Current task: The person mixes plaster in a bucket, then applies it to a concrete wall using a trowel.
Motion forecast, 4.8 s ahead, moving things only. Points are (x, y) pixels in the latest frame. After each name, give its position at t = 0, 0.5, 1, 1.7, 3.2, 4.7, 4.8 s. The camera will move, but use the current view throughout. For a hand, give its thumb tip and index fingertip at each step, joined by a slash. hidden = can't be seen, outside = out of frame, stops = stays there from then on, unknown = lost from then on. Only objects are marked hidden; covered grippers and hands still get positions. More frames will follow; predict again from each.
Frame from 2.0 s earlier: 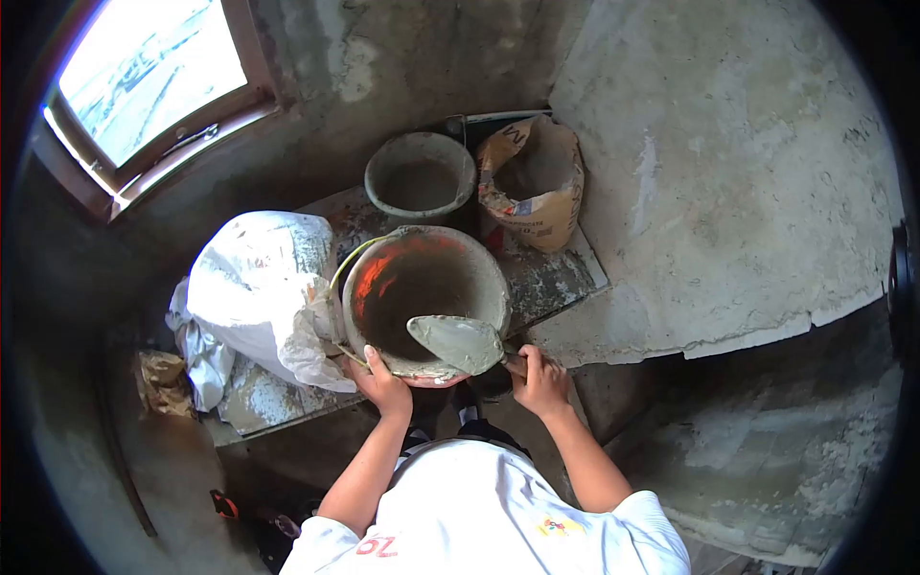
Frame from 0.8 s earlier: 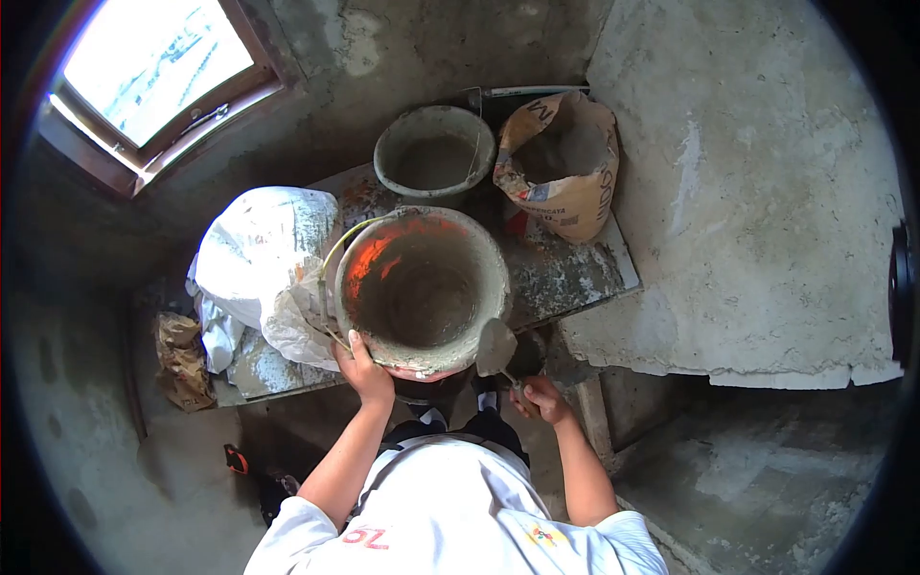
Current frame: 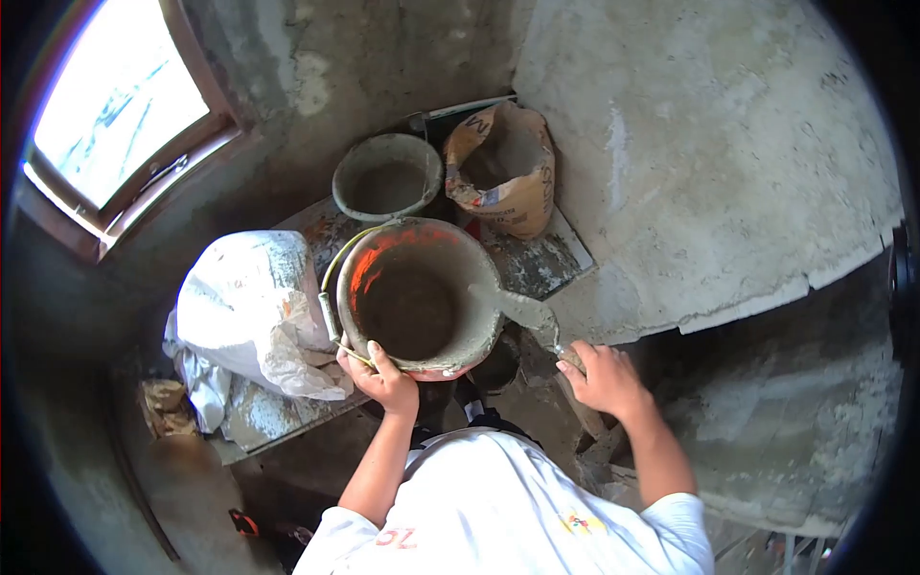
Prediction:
wooden-handled trowel: (538, 325) (498, 348) (459, 298) (478, 275) (510, 152) (432, 287) (431, 282)
left hand: (371, 345)/(358, 331) (389, 337)/(378, 322) (374, 348)/(365, 335) (360, 354)/(354, 344) (354, 363)/(340, 356) (369, 342)/(365, 341) (370, 341)/(366, 340)
right hand: (561, 365)/(574, 352) (540, 377)/(540, 403) (496, 343)/(510, 321) (530, 334)/(528, 320) (536, 148)/(556, 151) (492, 297)/(470, 286) (488, 293)/(468, 282)

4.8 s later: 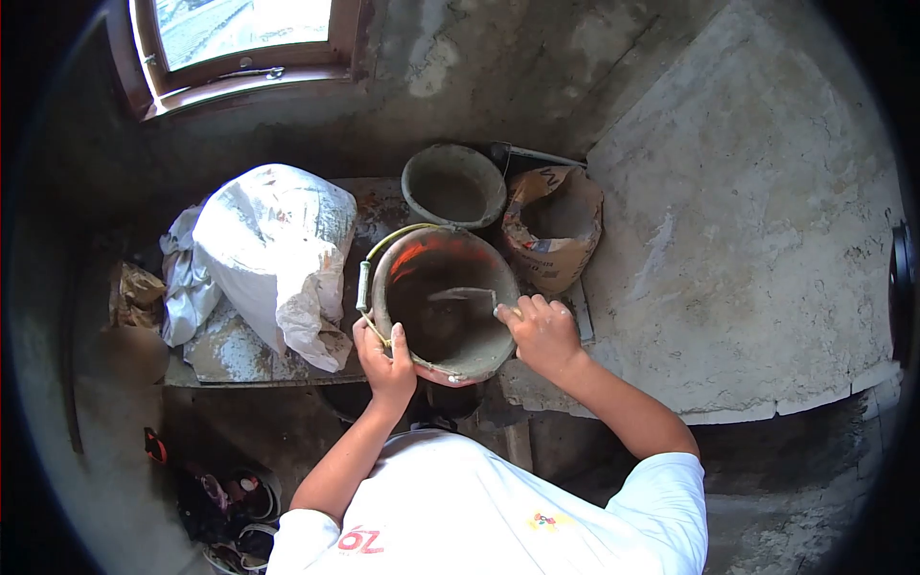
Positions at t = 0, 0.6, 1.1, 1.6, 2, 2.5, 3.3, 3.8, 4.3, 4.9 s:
wooden-handled trowel: (471, 298) (466, 331) (473, 305) (458, 321) (454, 288) (461, 280) (471, 284) (460, 329) (455, 327) (466, 327)
right hand: (519, 328)/(505, 311) (501, 346)/(504, 338) (503, 318)/(504, 311) (494, 339)/(494, 332) (474, 322)/(478, 318) (472, 326)/(479, 322) (487, 324)/(494, 316) (493, 340)/(490, 331) (493, 350)/(493, 344) (489, 341)/(488, 335)

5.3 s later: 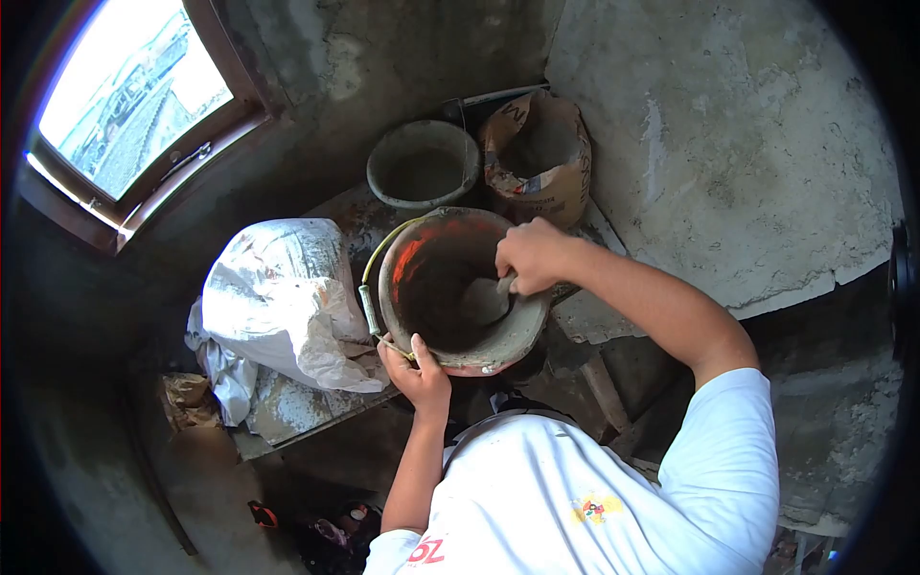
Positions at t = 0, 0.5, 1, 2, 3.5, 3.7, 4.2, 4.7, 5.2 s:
cement-coated orange bucket with wire handle: (464, 290) (461, 290) (455, 290) (450, 291) (446, 294) (448, 292) (456, 292) (458, 294) (466, 293)
wooden-handled trowel: (490, 298) (492, 298) (493, 298) hidden (490, 273) (483, 279) (497, 286) (492, 286) (497, 298)
left hand: (415, 338)/(410, 334) (418, 335)/(412, 330) (405, 336)/(398, 329) (397, 338)/(390, 330) (399, 339)/(393, 333) (401, 338)/(396, 331) (416, 331)/(405, 318) (423, 336)/(413, 321) (424, 335)/(412, 319)
right hand: (517, 285)/(506, 275) (504, 305)/(498, 297) (512, 278)/(505, 265) (498, 294)/(496, 284) (434, 250)/(427, 253) (474, 253)/(457, 251) (532, 293)/(524, 252) (530, 290)/(534, 280) (528, 302)/(531, 287)

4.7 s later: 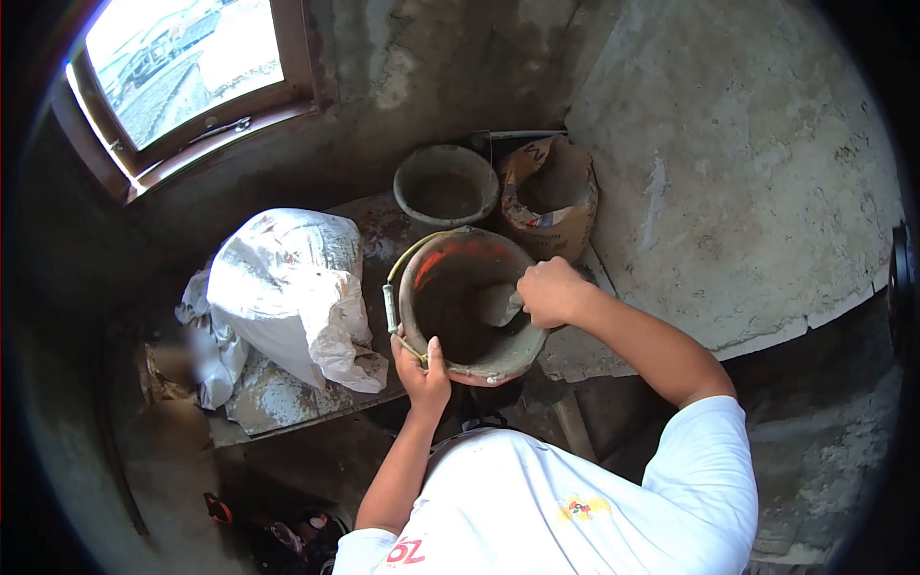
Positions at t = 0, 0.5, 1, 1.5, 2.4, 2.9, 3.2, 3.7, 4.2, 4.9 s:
cement-coated orange bucket with wire handle: (473, 306) (479, 307) (491, 310) (477, 303) (508, 297) (508, 384) (437, 528) outside outside outside
wooden-handled trowel: (502, 305) (507, 315) (509, 340) (507, 336) (538, 298) (526, 360) (448, 509) outside outside outside
left hand: (434, 341)/(426, 326) (435, 341)/(424, 325) (447, 341)/(436, 325) (431, 337)/(422, 326) (491, 320)/(496, 313) (491, 378)/(488, 419) (383, 553)/(396, 567) outside outside outside
right hand: (537, 311)/(540, 303) (535, 321)/(539, 309) (528, 332)/(527, 319) (535, 330)/(540, 323) (516, 285)/(516, 229) (514, 300)/(507, 295) (436, 450)/(448, 446) outside/(390, 568) outside/(370, 571) outside

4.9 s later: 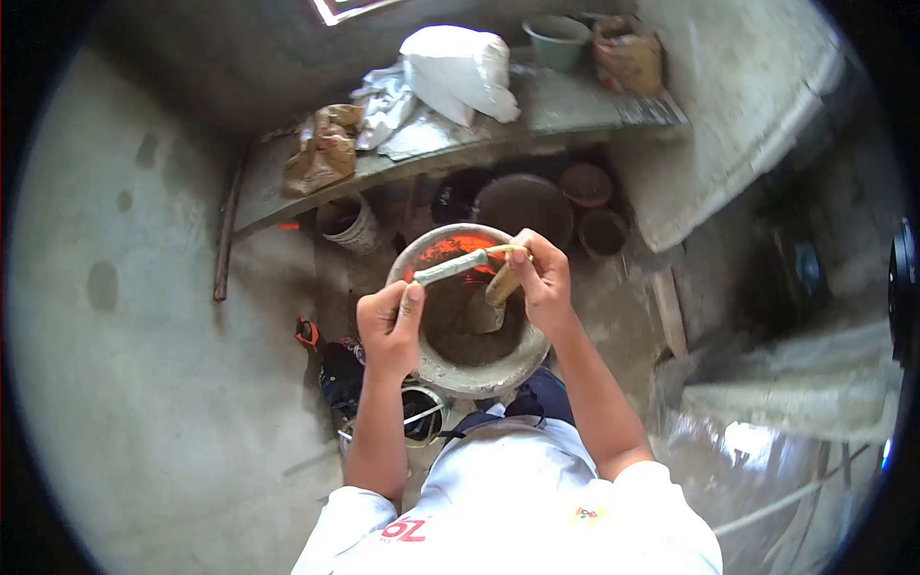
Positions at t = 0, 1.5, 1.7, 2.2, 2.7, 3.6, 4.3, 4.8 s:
cement-coated orange bucket with wire handle: (469, 312) outside outside outside outside outside outside outside
wooden-handled trowel: (493, 300) outside outside outside outside outside outside outside
left hand: (418, 284)/(410, 322) outside outside outside outside outside outside outside
right hand: (515, 248)/(516, 270) (527, 572)/(532, 568) outside outside outside outside outside outside

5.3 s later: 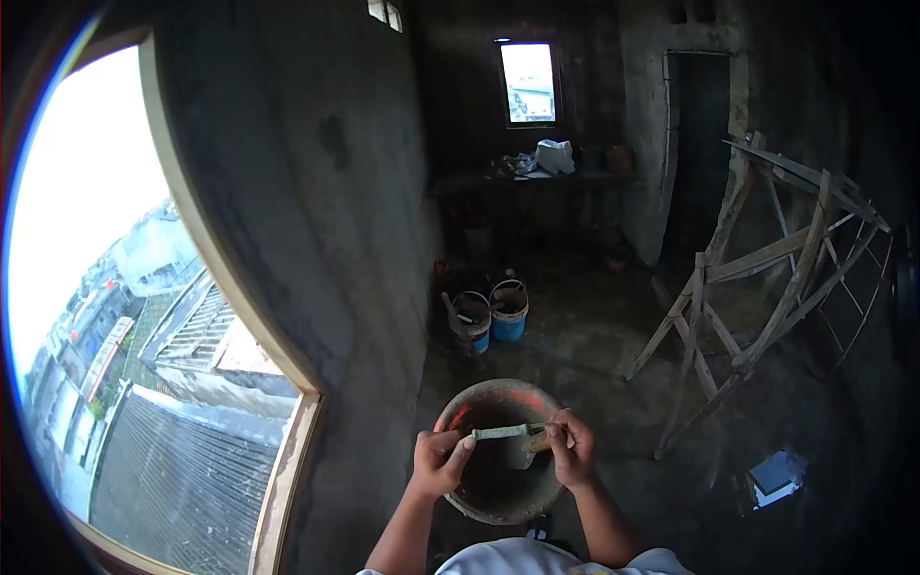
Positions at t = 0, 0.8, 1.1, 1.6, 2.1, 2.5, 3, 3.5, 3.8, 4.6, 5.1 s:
cement-coated orange bucket with wire handle: (502, 451) outside outside outside hidden hidden hidden hidden hidden hidden hidden
wooden-handled trowel: (526, 448) outside outside outside hidden hidden hidden hidden hidden hidden hidden
left hand: (472, 435)/(453, 459) outside outside outside unknown
right hand: (552, 426)/(550, 434) (543, 570)/outside outside outside unknown

